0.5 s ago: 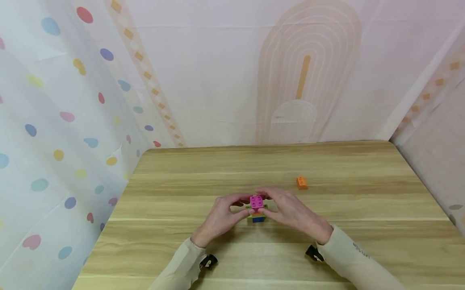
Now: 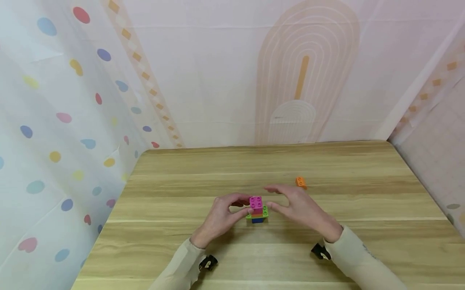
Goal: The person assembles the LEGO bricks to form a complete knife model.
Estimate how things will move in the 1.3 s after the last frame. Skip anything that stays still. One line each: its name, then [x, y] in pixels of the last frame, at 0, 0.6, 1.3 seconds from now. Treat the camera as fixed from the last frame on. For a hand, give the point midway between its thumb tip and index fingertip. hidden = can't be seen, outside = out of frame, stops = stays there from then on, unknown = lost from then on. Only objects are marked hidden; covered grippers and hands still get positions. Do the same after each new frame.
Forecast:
right hand: [255, 195] [279, 182] [285, 177]

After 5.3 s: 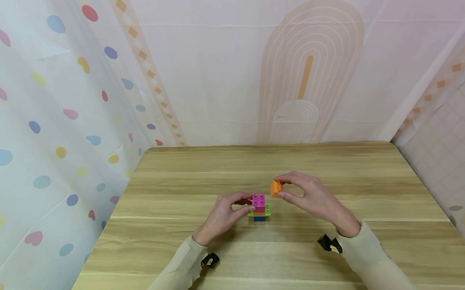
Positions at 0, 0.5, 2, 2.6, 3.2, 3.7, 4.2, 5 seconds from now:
small orange LEGO brick: [276, 188] [271, 191] [259, 196] stops
right hand: [265, 188] [260, 190] [246, 195] stops

